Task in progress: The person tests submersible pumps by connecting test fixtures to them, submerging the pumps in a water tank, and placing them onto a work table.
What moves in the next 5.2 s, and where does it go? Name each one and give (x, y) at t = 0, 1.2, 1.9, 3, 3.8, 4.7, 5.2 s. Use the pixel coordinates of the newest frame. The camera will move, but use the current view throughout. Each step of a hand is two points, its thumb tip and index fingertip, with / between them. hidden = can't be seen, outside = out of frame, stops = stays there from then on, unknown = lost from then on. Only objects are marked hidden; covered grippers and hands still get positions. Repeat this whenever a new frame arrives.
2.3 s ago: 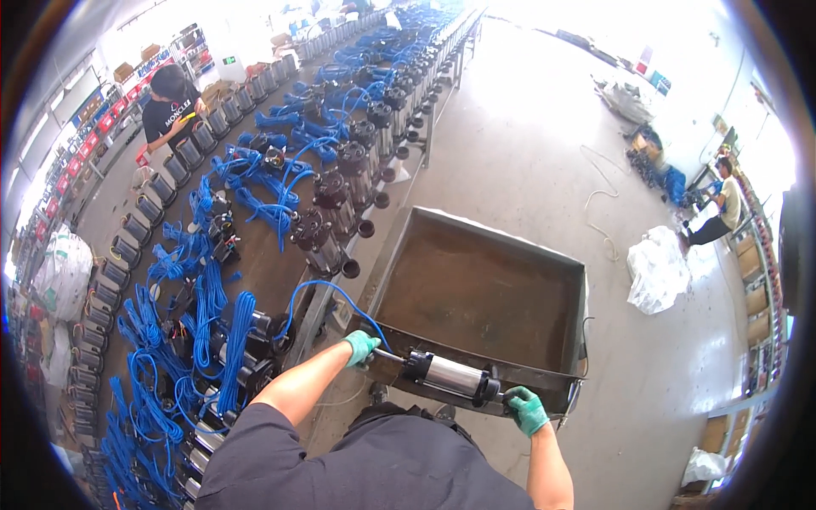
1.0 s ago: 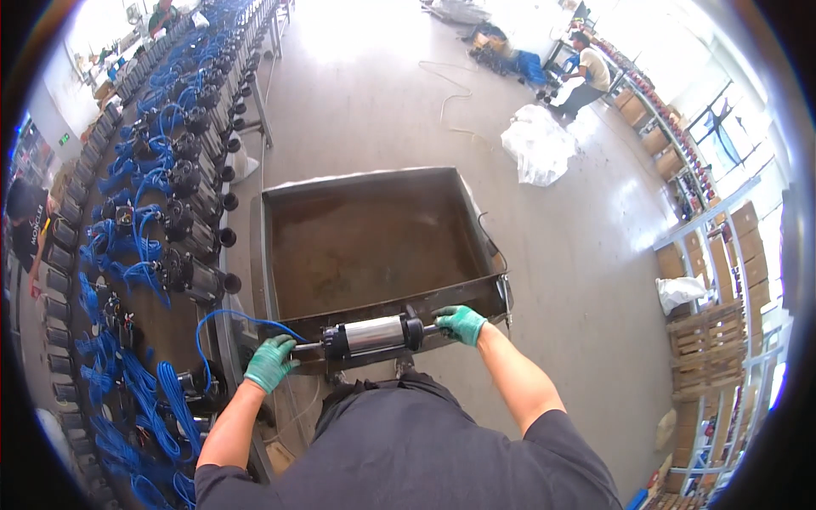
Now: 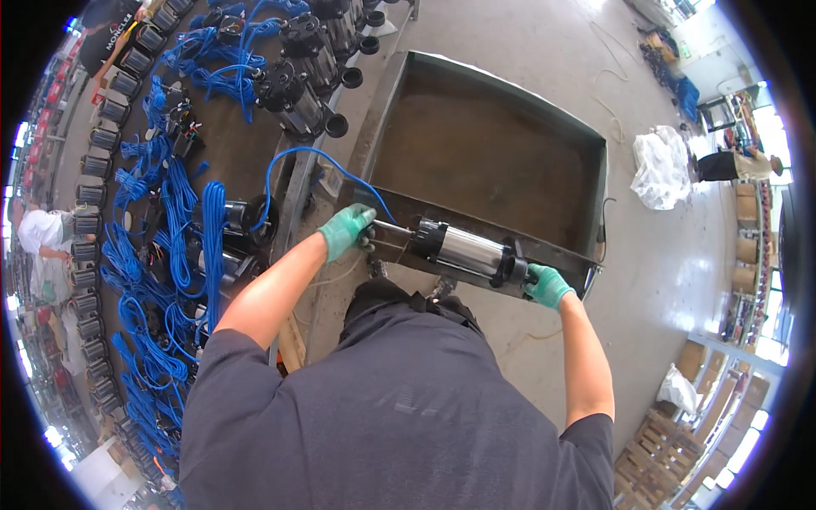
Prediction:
steel and black submersible pump: (469, 252) (451, 246) (458, 244) (492, 240) (421, 240) (384, 198) (245, 156)
coiled blue cable bundle: (213, 249) (213, 249) (213, 249) (213, 249) (213, 249) (118, 259) (43, 303)
metal T-handle test fixture: (389, 228) (333, 189) (350, 195) (336, 172) stops
metal T-handle test fixture: (532, 277) (583, 290) hidden hidden hidden hidden hidden
left hand: (374, 213)/(376, 223) (320, 167)/(320, 167) (344, 177)/(355, 187) (390, 221)/(404, 192) (328, 230)/(323, 203) (144, 279)/(132, 275) (72, 307)/(57, 312)
right hand: (528, 289)/(519, 274) (589, 295)/(592, 291) (502, 262)/(517, 247) (508, 256)/(519, 248) (466, 243)/(473, 229) (458, 225)/(442, 215) (269, 143)/(275, 148)

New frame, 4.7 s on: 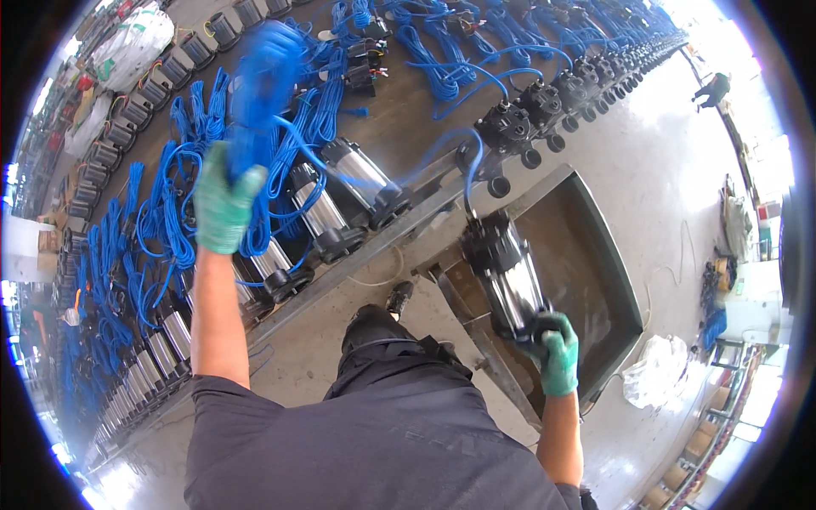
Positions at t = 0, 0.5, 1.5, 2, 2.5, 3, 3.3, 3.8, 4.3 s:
steel and black submersible pump: (507, 278) (414, 143) (411, 151) stops
metal water tank: (555, 274) (555, 274) (542, 293) (539, 296) (539, 286) (559, 264) (574, 252) (588, 234) (600, 226)
coiled blue cable bundle: (259, 121) (132, 70) (333, 86) stops
left hand: (263, 165)/(246, 146) (159, 110)/(133, 94) (511, 251)/(501, 239) (523, 252)/(502, 250) (530, 233)/(506, 229) (561, 214)/(539, 209) (579, 201)/(559, 194) (594, 183)/(577, 175) (602, 179)/(587, 175)
right hand: (546, 337)/(539, 322) (447, 155)/(443, 161) (575, 373)/(571, 376) (572, 359)/(565, 368) (580, 349)/(571, 358) (614, 319)/(604, 328) (630, 302)/(620, 310) (646, 280)/(637, 290) (650, 273)/(642, 283)

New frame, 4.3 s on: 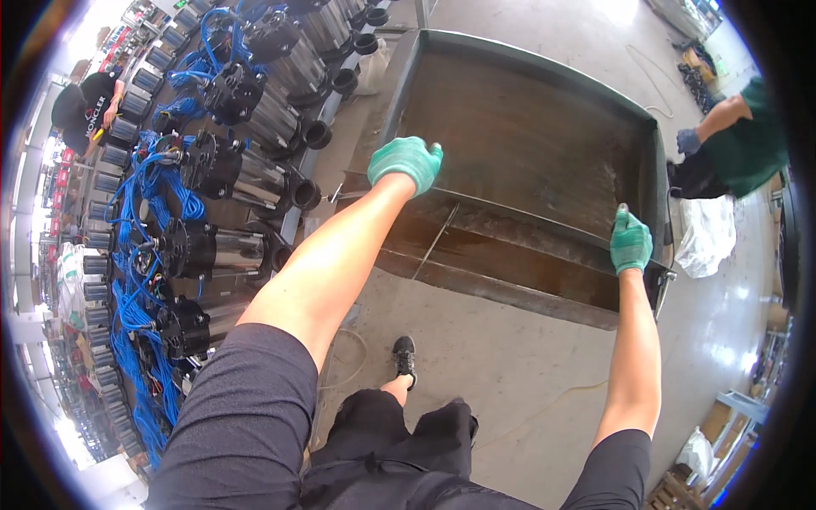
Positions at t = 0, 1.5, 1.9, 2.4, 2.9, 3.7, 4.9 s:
steel and black submersible pump: (204, 325) (219, 333) (382, 352) (464, 287) (489, 260) (465, 244) (458, 243)
left hand: (437, 145)/(418, 156) (162, 313)/(195, 336) (246, 389)/(305, 408) (358, 237)/(378, 249) (402, 230)/(397, 249) (425, 259)/(399, 222) (421, 252)/(391, 221)
right hand: (622, 203)/(621, 218) (605, 214)/(599, 218) (442, 317)/(433, 286) (552, 303)/(539, 282) (554, 256)/(555, 244) (560, 263)/(570, 241) (562, 280)/(558, 272)

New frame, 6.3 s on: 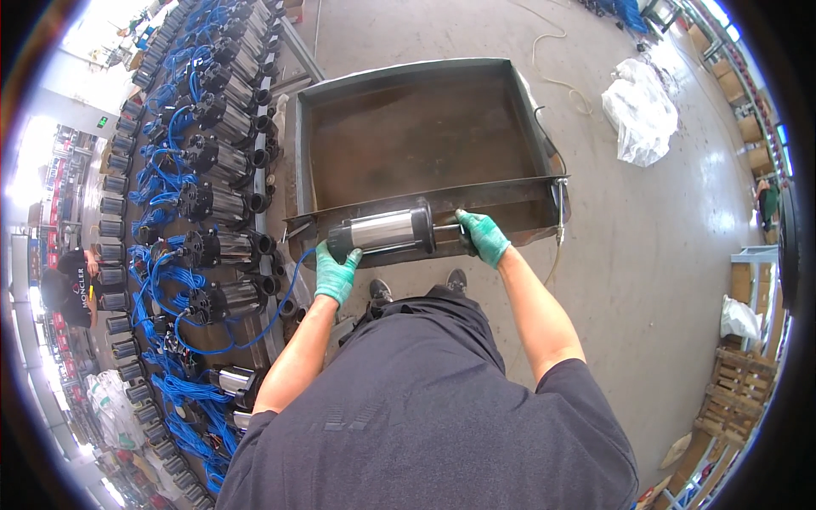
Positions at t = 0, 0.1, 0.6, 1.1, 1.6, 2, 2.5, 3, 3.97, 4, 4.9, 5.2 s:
air gun with hose: (562, 204) (562, 204) (562, 204) (562, 204) (562, 204) (562, 204) (562, 204) (562, 204) (518, 242) (510, 245) (482, 245) (488, 243)
right hand: (459, 209)/(449, 224) (462, 207)/(450, 216) (459, 208)/(462, 215) (460, 209)/(467, 229) (453, 210)/(453, 227) (461, 237)/(451, 217) (452, 217)/(455, 211) (458, 230)/(452, 210) (503, 198)/(502, 198) (494, 205)/(490, 208) (477, 213)/(472, 218) (481, 215)/(475, 216)

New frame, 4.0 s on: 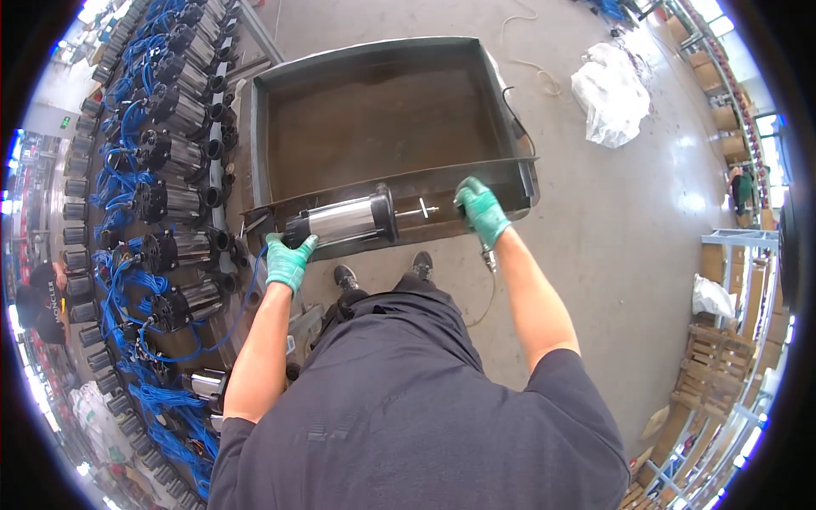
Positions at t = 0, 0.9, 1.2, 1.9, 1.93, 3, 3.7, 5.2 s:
metal T-handle test fixture: (254, 223) (254, 223) (254, 223) (254, 223) (254, 223) (269, 237) (278, 242) (289, 237)
air gun with hose: (477, 232) (448, 233) (454, 230) (536, 196) (536, 188) (524, 190) stops
left hand: (315, 238)/(288, 233) (316, 239)/(290, 235) (317, 239)/(292, 234) (326, 235)/(294, 230) (324, 236)/(293, 230) (267, 241)/(267, 236) (282, 245)/(285, 235) (283, 240)/(281, 227)
right hand: (459, 190)/(455, 193) (442, 198)/(436, 204) (446, 201)/(440, 202) (529, 165)/(538, 165) (530, 165)/(540, 164) (372, 185)/(379, 183) stops

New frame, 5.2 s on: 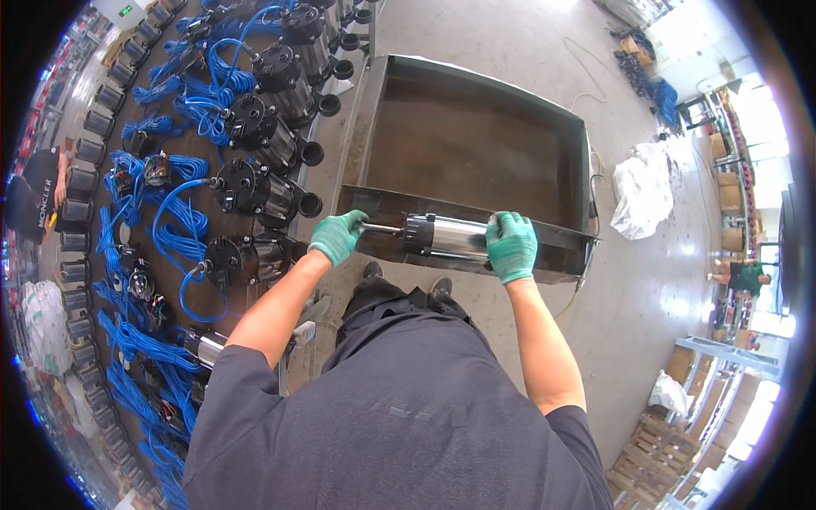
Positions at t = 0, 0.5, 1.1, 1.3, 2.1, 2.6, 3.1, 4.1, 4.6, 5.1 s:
steel and black submersible pump: (456, 238) (456, 240) (455, 238) (456, 238) (457, 237) (455, 241) (457, 239) (480, 244) (454, 240) (453, 239)
air gun with hose: (589, 260) (589, 260) (589, 260) (589, 260) (589, 260) (589, 260) (589, 260) (437, 248) (323, 249) (331, 242)
left hand: (360, 227)/(360, 214) (355, 240)/(353, 226) (350, 233)/(353, 223) (355, 227)/(341, 224) (359, 236)/(348, 226) (361, 219)/(353, 240) (348, 231)/(345, 209) (438, 219)/(440, 210) (319, 206)/(322, 219) (342, 210)/(345, 224)
right hand: (494, 218)/(499, 218) (482, 220)/(488, 224) (480, 221)/(485, 222) (481, 220)/(486, 222) (486, 221)/(492, 223) (486, 219)/(491, 220) (479, 222)/(486, 222) (424, 280)/(429, 265) (481, 224)/(484, 215) (487, 222)/(489, 218)

